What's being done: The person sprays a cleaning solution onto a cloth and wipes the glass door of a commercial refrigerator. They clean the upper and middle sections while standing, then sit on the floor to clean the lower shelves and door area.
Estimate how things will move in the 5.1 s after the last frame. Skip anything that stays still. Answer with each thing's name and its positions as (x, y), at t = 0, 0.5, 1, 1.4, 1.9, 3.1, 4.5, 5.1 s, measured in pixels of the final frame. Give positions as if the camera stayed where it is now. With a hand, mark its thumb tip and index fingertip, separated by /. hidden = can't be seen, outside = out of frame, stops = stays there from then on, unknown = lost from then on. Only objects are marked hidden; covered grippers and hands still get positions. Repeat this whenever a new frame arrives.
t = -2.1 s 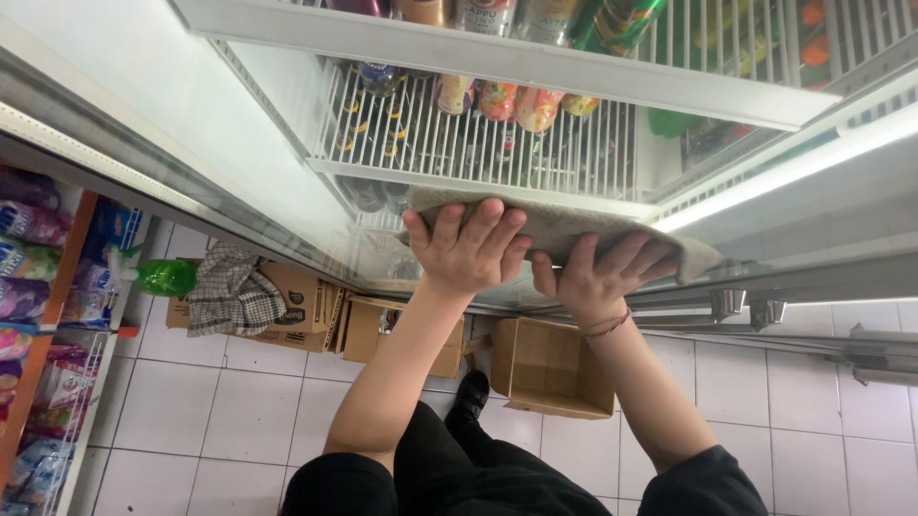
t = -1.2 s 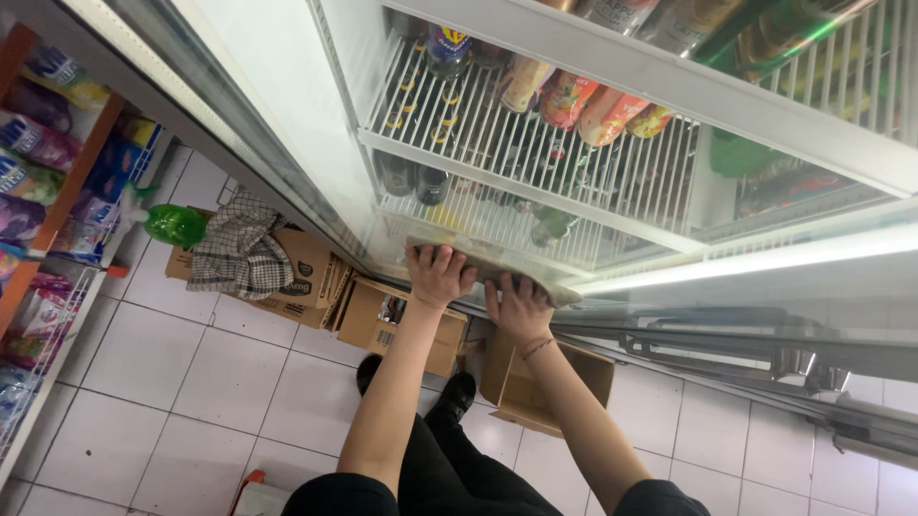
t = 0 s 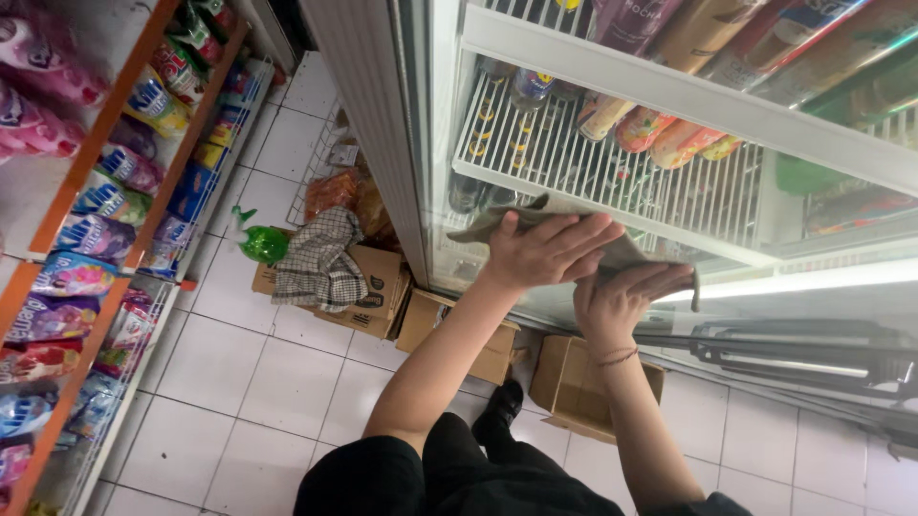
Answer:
olive-green cloth: (581, 236) (519, 159) (486, 205) (472, 237) (471, 256) (463, 273) (622, 288) (880, 333)
left hand: (600, 261)/(623, 225) (512, 175)/(546, 148) (479, 209)/(458, 171) (466, 235)/(439, 210) (463, 259)/(436, 242) (457, 277)/(438, 268) (641, 314)/(638, 289) (889, 366)/outside
right hand: (593, 268)/(667, 264) (539, 205)/(571, 217) (495, 229)/(539, 209) (483, 250)/(508, 239) (480, 267)/(502, 261) (473, 282)/(487, 273) (609, 308)/(647, 296) (792, 341)/(888, 362)

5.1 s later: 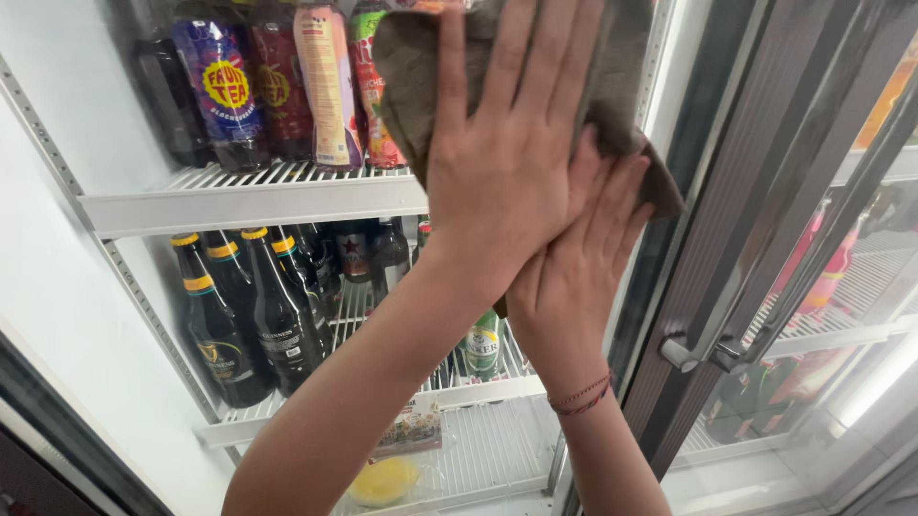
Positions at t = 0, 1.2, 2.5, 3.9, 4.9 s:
olive-green cloth: (531, 107) (710, 363) (478, 479) outside outside
left hand: (588, 130)/outside (710, 406)/(792, 369) (511, 489)/(488, 450) outside outside
right hand: (539, 225)/(608, 153) (594, 430)/(700, 414) (515, 513)/(558, 463) outside outside

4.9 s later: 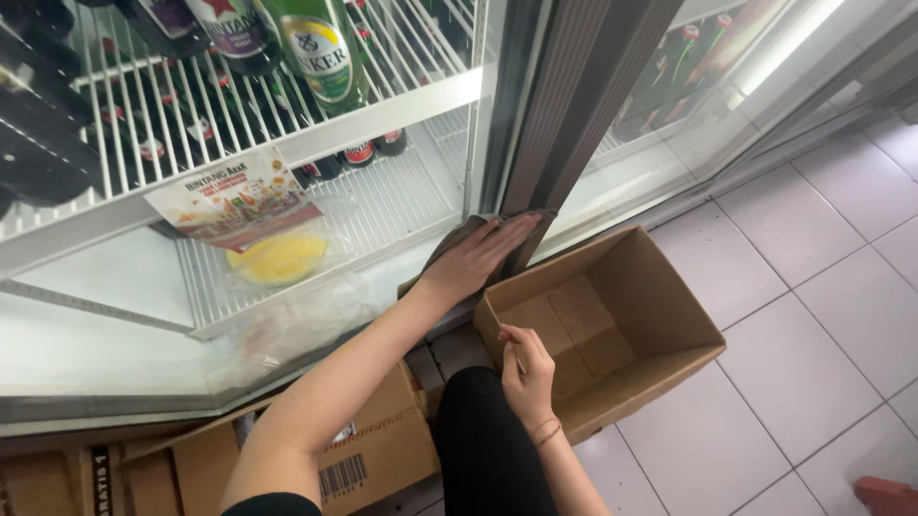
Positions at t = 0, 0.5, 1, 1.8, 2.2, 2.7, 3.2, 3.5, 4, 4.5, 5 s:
olive-green cloth: (470, 241) (395, 289) (428, 253) (429, 259) (285, 328) (306, 310) (196, 334) (302, 294) (155, 422) (151, 344) (30, 448)
left hand: (487, 247)/(533, 222) (393, 291)/(433, 266) (456, 249)/(482, 220) (474, 256)/(497, 227) (295, 335)/(311, 310) (344, 306)/(344, 282) (238, 339)/(214, 319) (337, 289)/(348, 254) (152, 410)/(79, 433) (183, 334)/(169, 306) (92, 427)/(23, 455)
right hand: (511, 344)/(503, 328) (504, 352)/(495, 339) (489, 350)/(480, 339) (481, 360)/(471, 349) (413, 377)/(402, 367) (388, 383)/(378, 371) (388, 391)/(378, 378) (392, 390)/(382, 379) (380, 399)/(369, 386) (352, 424)/(341, 406) (326, 446)/(313, 430)

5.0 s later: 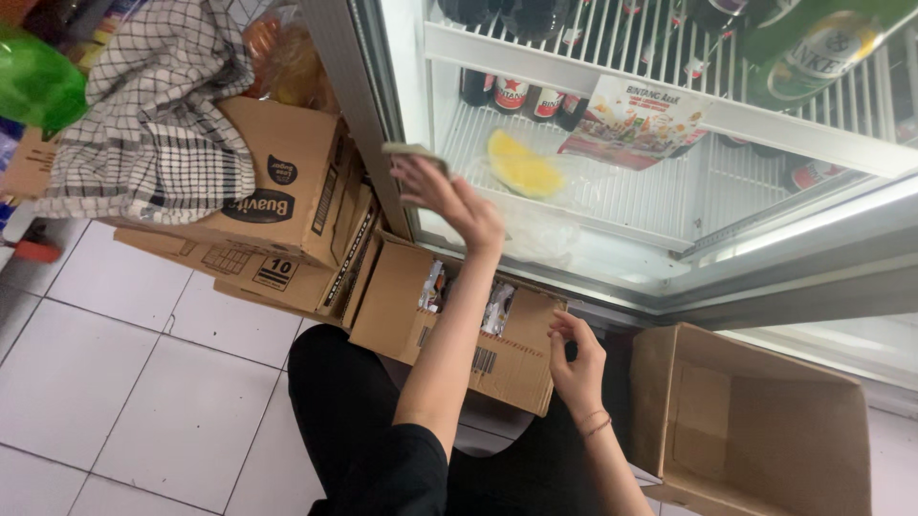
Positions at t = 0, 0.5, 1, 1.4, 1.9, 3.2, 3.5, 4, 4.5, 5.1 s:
olive-green cloth: (416, 158) (396, 121) (392, 173) (514, 217) (523, 214) (661, 272) (607, 268) (624, 312) (437, 309) (224, 320)
checkered cloth: (155, 126) (155, 126) (155, 126) (155, 126) (155, 126) (155, 126) (155, 126) (155, 126) (155, 126) (163, 178)
left hand: (452, 178)/(410, 159) (423, 140)/(382, 109) (430, 182)/(393, 168) (511, 240)/(548, 230) (517, 227)/(554, 221) (671, 294)/(713, 290) (616, 301)/(614, 298) (592, 352)/(609, 331) (337, 317)/(329, 298) (135, 257)/(104, 244)
right hand: (555, 331)/(557, 312) (545, 334)/(544, 317) (550, 339)/(549, 321) (555, 342)/(555, 322) (560, 347)/(561, 329) (612, 375)/(616, 356) (623, 383)/(627, 364) (651, 360)/(601, 318) (439, 302)/(423, 298) (207, 314)/(210, 318)

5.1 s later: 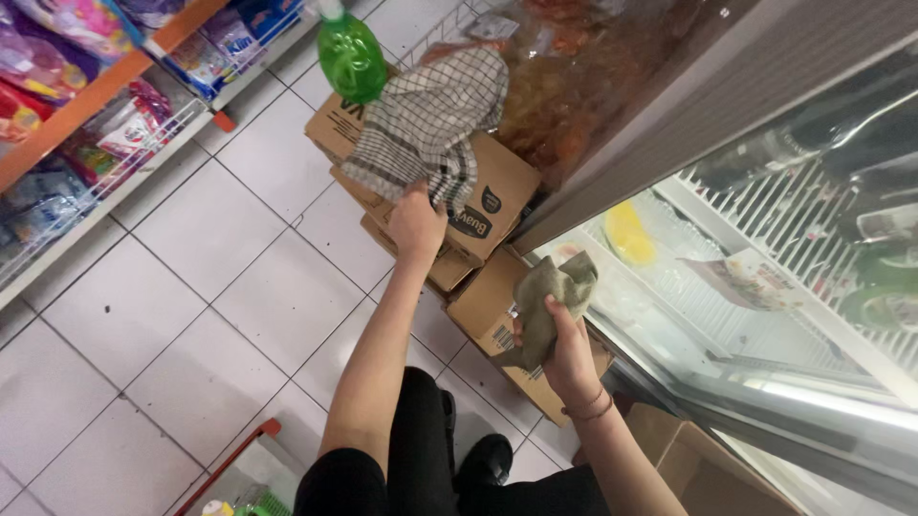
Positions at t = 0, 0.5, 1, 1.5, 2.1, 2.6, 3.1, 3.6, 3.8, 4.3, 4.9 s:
olive-green cloth: (549, 301) (598, 262) (526, 132) outside outside outside hidden hidden hidden hidden hidden
checkered cloth: (427, 126) (440, 152) (478, 250) (498, 159) (462, 100) (549, 80) outside outside outside outside outside
green spray bottle: (350, 54) (350, 54) (350, 54) (379, 87) (369, 117) (446, 75) (685, 321) outside outside outside outside
left hand: (443, 204)/(424, 184) (429, 220)/(417, 192) (465, 224)/(456, 196) outside outside outside unknown
right hand: (550, 297)/(531, 292) (605, 245)/(576, 248) (527, 128)/(486, 143) outside/(490, 10) outside outside unknown

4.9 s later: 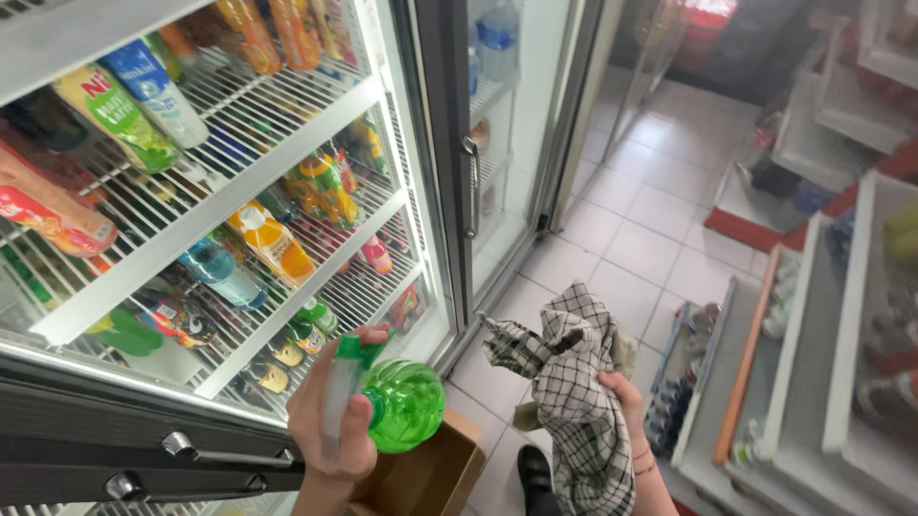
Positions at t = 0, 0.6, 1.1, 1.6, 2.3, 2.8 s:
olive-green cloth: (620, 358) (542, 257) (515, 252) (506, 253) (508, 230) (210, 206)
checkered cloth: (574, 390) (514, 310) (480, 295) (468, 298) (417, 184) (287, 101)
green spray bottle: (390, 401) (374, 382) (392, 357) (335, 333) (363, 420) (285, 490)
left hand: (359, 389)/(362, 332) (340, 327)/(299, 300) (376, 300)/(348, 273) (310, 290)/(253, 278) (350, 371)/(296, 359) (260, 460)/(206, 453)
right hand: (603, 372)/(560, 366) (539, 288)/(506, 311) (509, 281)/(478, 300) (494, 280)/(472, 289) (426, 222)/(446, 197) (201, 205)/(219, 100)

